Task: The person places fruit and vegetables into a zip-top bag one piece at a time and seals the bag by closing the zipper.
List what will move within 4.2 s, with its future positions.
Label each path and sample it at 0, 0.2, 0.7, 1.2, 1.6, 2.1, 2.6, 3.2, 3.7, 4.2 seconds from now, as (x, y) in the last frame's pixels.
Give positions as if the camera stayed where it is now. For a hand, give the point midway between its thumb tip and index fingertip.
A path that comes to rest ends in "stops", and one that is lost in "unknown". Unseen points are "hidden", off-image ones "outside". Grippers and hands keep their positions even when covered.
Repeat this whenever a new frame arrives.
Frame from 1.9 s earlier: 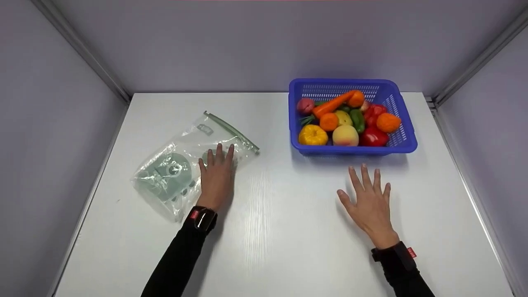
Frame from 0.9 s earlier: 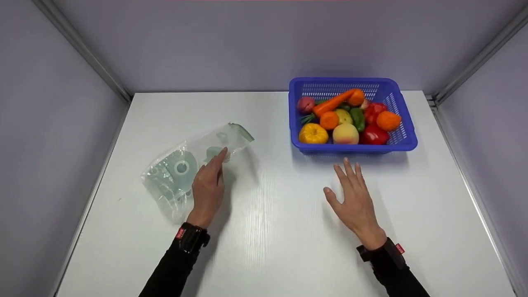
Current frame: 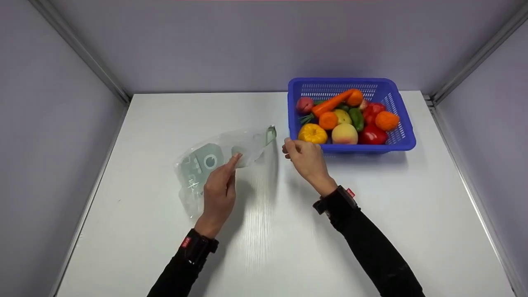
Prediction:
clear zip-top bag with green zipper: (223, 161) (227, 163) (239, 161) (252, 154) (251, 159) (247, 159) (253, 154) (247, 164) (244, 166) (235, 164)
left hand: (235, 164) (238, 166) (254, 175) (263, 158) (274, 152) (257, 158) (240, 156) (246, 164) (254, 165) (254, 164)
right hand: (283, 145) (277, 143) (281, 137) (285, 129) (274, 143) (280, 147) (304, 150) (298, 158) (301, 155) (311, 148)

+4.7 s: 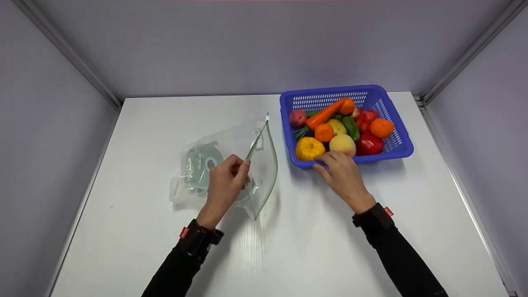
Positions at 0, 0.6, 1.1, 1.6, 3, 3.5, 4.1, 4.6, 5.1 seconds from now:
clear zip-top bag with green zipper: (228, 168) (224, 151) (225, 151) (225, 150) (241, 154) (244, 151) (239, 156) stops
pale yellow peach: (342, 146) (342, 146) (340, 145) (340, 144) (295, 132) (286, 141) (275, 157) (267, 167) hidden
left hand: (247, 166) (244, 150) (247, 149) (248, 149) (267, 144) (265, 140) (260, 143) (257, 144) (255, 147)
right hand: (314, 163) (323, 150) (335, 137) (334, 139) (303, 127) (286, 142) (267, 159) (261, 166) (296, 152)

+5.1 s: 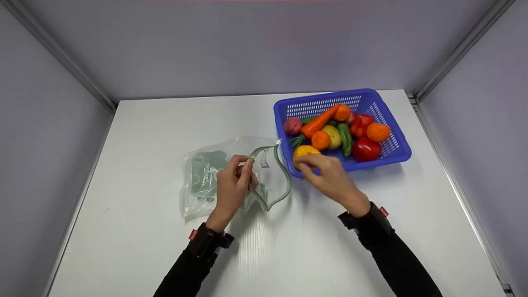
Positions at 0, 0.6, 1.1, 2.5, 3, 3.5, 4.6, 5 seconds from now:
small orange tangerine: (320, 140) (320, 141) (319, 141) (283, 174) (268, 184) (256, 186) stops
left hand: (253, 162) (251, 166) (248, 167) (248, 164) (246, 165) (246, 166) (243, 169) (242, 169)
right hand: (295, 164) (317, 142) (313, 143) (280, 177) (262, 188) (265, 187) (367, 126) (370, 125)

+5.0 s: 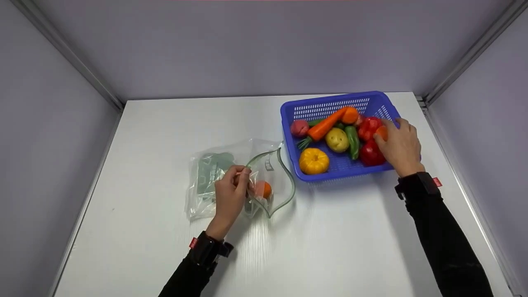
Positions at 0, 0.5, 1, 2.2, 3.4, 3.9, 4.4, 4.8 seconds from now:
larger orange tangerine: (386, 135) (385, 135) (386, 134) (341, 146) (276, 173) (268, 179) (265, 183) (265, 183)
left hand: (249, 172) (249, 171) (250, 171) (249, 170) (244, 167) (244, 167) (239, 165) (229, 158)
right hand: (378, 128) (379, 132) (380, 131) (339, 149) (274, 178) (266, 183) (283, 170) (274, 162)

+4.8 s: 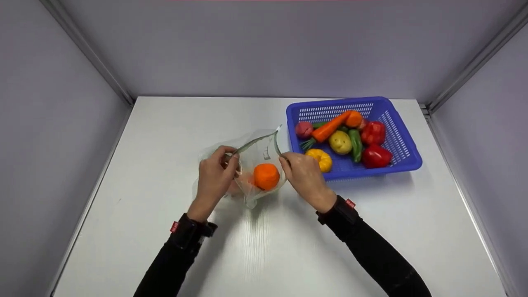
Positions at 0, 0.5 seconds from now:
clear zip-top bag with green zipper: (246, 167) (252, 143)
left hand: (236, 154) (226, 105)
right hand: (279, 159) (283, 112)

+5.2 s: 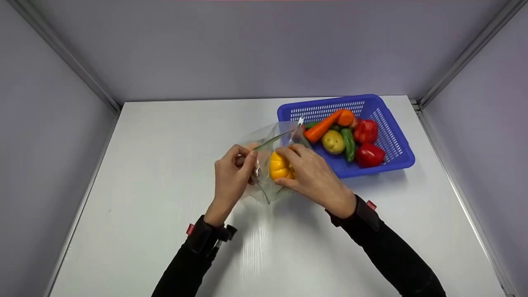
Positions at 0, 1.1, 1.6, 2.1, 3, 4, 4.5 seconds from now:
small yellow pumpkin: (283, 167) (270, 176) stops
red bell pepper: (370, 155) (370, 155) (370, 155) (368, 155) (367, 153) (370, 141) (362, 137)
right hand: (275, 168) (319, 154) (364, 140) (364, 145) (364, 151) (367, 138) (358, 136)

